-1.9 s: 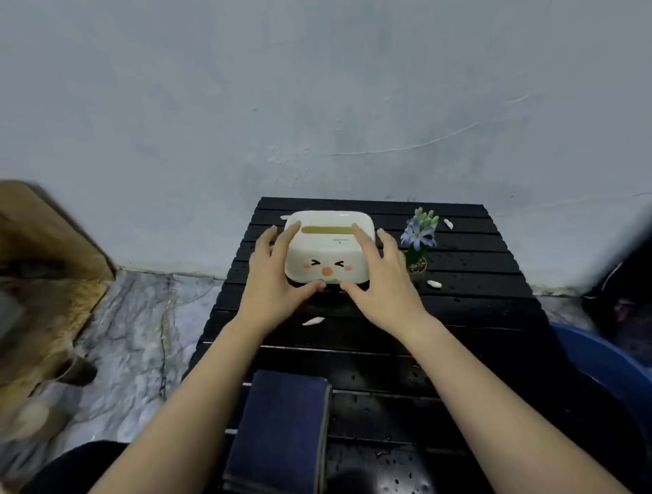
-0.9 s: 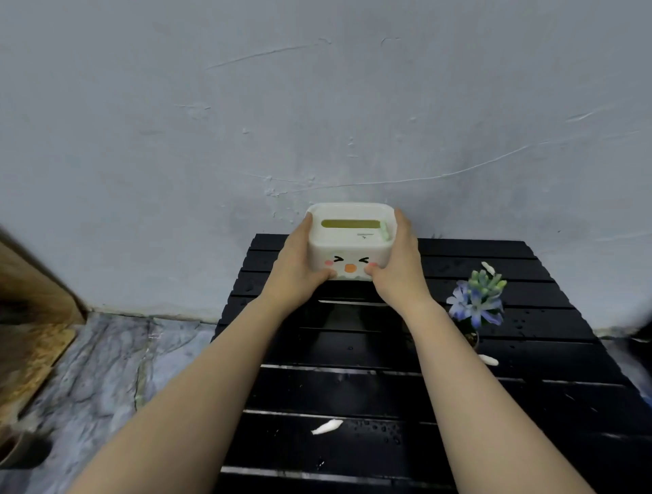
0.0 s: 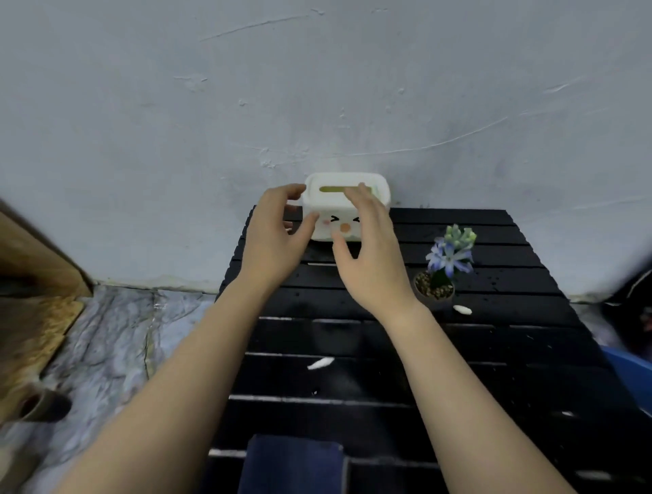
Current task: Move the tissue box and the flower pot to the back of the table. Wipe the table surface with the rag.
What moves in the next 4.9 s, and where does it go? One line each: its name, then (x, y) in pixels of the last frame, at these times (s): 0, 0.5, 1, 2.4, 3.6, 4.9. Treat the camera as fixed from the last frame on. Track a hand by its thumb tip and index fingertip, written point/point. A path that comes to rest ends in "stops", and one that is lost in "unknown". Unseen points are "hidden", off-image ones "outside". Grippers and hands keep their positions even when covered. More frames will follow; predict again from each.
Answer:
small pot with blue flower: (434, 289) (434, 289) (430, 293) (414, 218) stops
folded dark blue rag: (293, 466) (293, 466) (293, 466) (293, 466) (311, 412) (186, 430)
left hand: (316, 213)/(305, 186) (384, 315)/(383, 282) (383, 329)/(378, 296) (386, 285)/(380, 264) outside/(293, 432) (176, 492)/(164, 465)
right hand: (337, 232)/(346, 190) (432, 335)/(433, 304) (425, 310)/(418, 274) (412, 238)/(411, 204) (409, 488)/(418, 422) (395, 466)/(394, 416)

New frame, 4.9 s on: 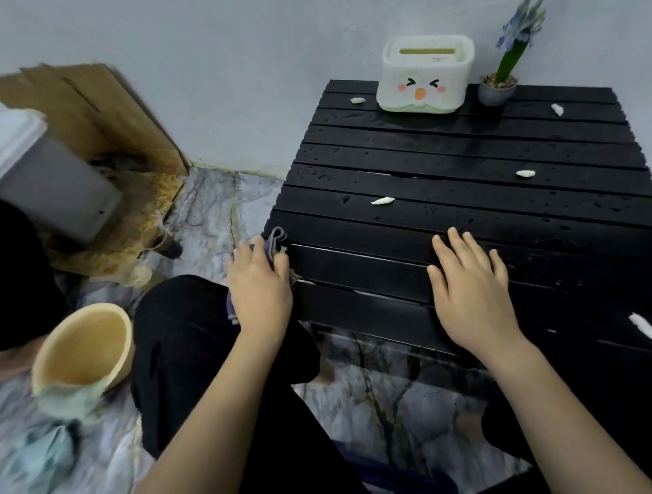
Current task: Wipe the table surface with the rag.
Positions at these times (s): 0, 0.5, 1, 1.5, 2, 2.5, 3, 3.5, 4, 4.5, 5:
folded dark blue rag: (267, 265) (386, 253) (302, 219) (366, 179) (312, 151) (443, 192) (319, 156) (418, 184) (304, 249) (442, 250) (322, 190)
left hand: (276, 255)/(265, 248) (382, 248)/(391, 258) (329, 212)/(306, 186) (377, 167)/(368, 160) (320, 132)/(308, 136) (451, 174)/(456, 154) (334, 145)/(327, 128) (438, 164)/(439, 180) (338, 250)/(319, 207) (483, 237)/(462, 211) (364, 181)/(353, 160)
right hand: (435, 267)/(440, 241) (442, 266)/(446, 240) (429, 251)/(447, 219) (431, 251)/(446, 219) (432, 242)/(452, 211) (430, 243)/(452, 216) (431, 243)/(454, 212) (472, 255)/(499, 229) (475, 264)/(499, 236) (507, 270)/(530, 241) (508, 266)/(529, 239)

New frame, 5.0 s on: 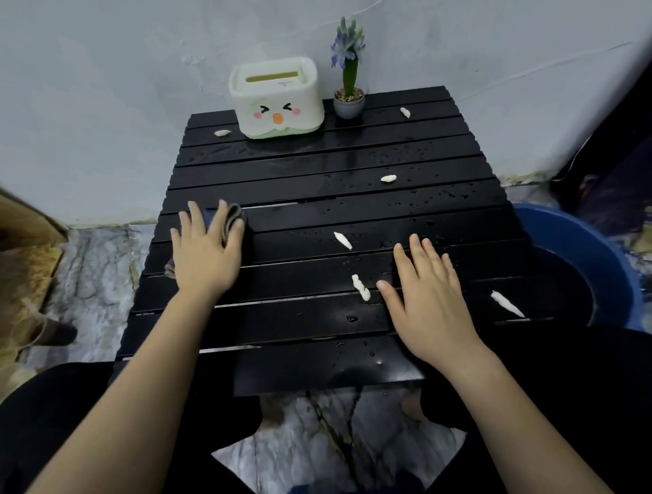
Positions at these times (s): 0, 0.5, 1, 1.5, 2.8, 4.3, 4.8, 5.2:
folded dark blue rag: (220, 226) (364, 201) (338, 163) (385, 127) (440, 193) (437, 158) (456, 150) (474, 198)
left hand: (235, 222)/(221, 200) (363, 206)/(374, 184) (331, 170)/(328, 151) (379, 132)/(387, 109) (433, 194)/(453, 180) (431, 161)/(434, 144) (449, 155)/(463, 138) (470, 201)/(489, 188)
right hand: (384, 277)/(399, 243) (389, 281)/(400, 244) (407, 255)/(419, 227) (410, 258)/(420, 229) (435, 255)/(439, 227) (494, 235)/(501, 201) (498, 240)/(510, 205) (499, 240)/(511, 207)

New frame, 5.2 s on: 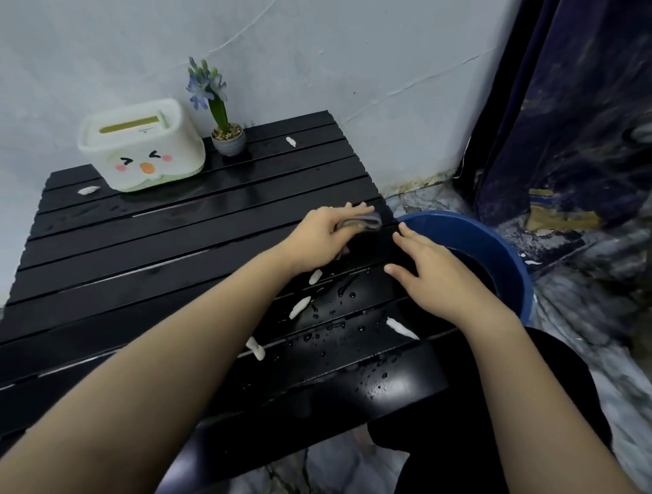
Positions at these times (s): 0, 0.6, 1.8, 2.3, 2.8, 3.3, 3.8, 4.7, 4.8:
folded dark blue rag: (360, 222) (212, 328) (463, 264) (254, 237) (469, 237) (341, 197) (268, 247) (92, 389) (141, 391)
knobbly twisted white paper scrap: (255, 348) (255, 348) (468, 299) hidden hidden hidden hidden hidden hidden
short oval white paper scrap: (315, 277) (315, 277) (315, 277) (315, 277) (491, 312) hidden hidden hidden hidden
long white paper scrap: (401, 328) (401, 328) (464, 318) hidden hidden hidden hidden hidden hidden
left hand: (356, 226)/(372, 210) (204, 354)/(195, 317) (450, 270)/(449, 234) (246, 252)/(231, 228) (454, 240)/(463, 217) (326, 210)/(325, 191) (252, 267)/(257, 231) (90, 422)/(75, 377) (132, 431)/(118, 385)
right hand: (386, 263)/(393, 226) (390, 401)/(448, 291) (418, 404)/(472, 308) (417, 403)/(473, 308) (418, 402)/(468, 303) (417, 355)/(456, 286) (436, 340)/(453, 293) (448, 328)/(450, 296) (448, 329)/(450, 296)

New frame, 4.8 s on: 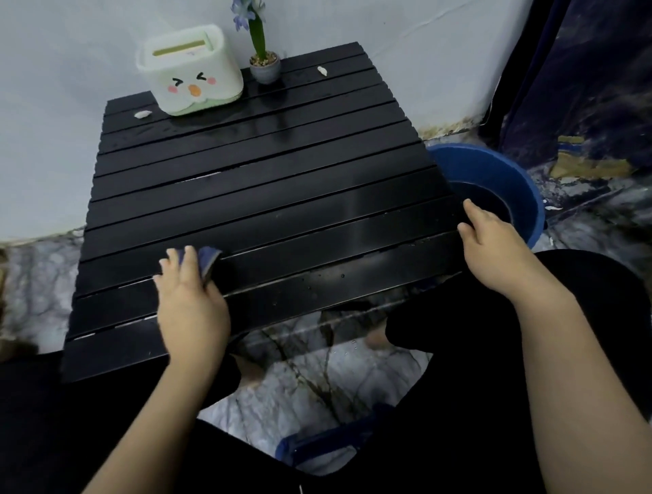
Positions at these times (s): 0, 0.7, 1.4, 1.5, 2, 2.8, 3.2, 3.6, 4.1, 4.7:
folded dark blue rag: (205, 262) (349, 217) (460, 211) (470, 239) (374, 168) (441, 273) (265, 171) (348, 303) (186, 191) (292, 262)
left hand: (200, 289)/(188, 256) (336, 234)/(334, 197) (442, 212)/(460, 184) (454, 243)/(476, 220) (360, 178)/(372, 148) (421, 270)/(453, 248) (256, 186)/(260, 155) (330, 304)/(365, 271) (178, 209)/(177, 187) (274, 280)/(289, 241)
right hand: (461, 223)/(466, 200) (452, 227)/(468, 197) (495, 226)/(499, 201) (494, 223)/(494, 198) (464, 231)/(467, 198) (459, 221)/(463, 190) (374, 213)/(370, 181) (371, 212)/(368, 187) (339, 213)/(331, 190) (345, 211)/(335, 193)

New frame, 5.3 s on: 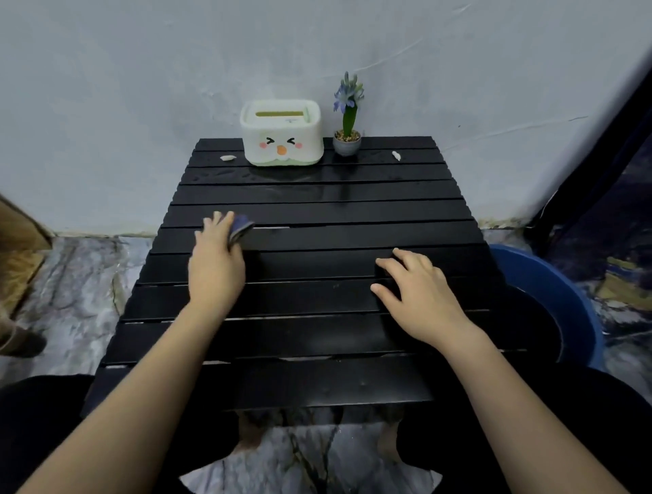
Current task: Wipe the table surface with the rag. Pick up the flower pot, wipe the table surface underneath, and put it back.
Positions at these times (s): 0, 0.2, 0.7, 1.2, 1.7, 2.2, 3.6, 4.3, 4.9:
small pot with blue flower: (346, 144) (346, 144) (346, 144) (341, 143) (400, 114) (436, 108) (433, 126) (427, 118) (426, 99)
folded dark blue rag: (238, 228) (256, 231) (317, 184) (350, 212) (379, 177) (382, 141) (455, 208) (368, 145) (414, 138)
left hand: (229, 244)/(230, 217) (244, 244)/(240, 228) (308, 192)/(314, 168) (339, 217)/(358, 200) (374, 180)/(375, 154) (378, 144)/(381, 139) (438, 210)/(457, 199) (361, 154)/(364, 142) (406, 138)/(416, 133)
right hand: (376, 283)/(379, 258) (374, 273)/(378, 250) (353, 178)/(352, 163) (334, 147)/(333, 131) (387, 119)/(387, 103) (425, 114)/(423, 96) (422, 132)/(418, 117) (415, 124)/(412, 108) (414, 106)/(412, 89)

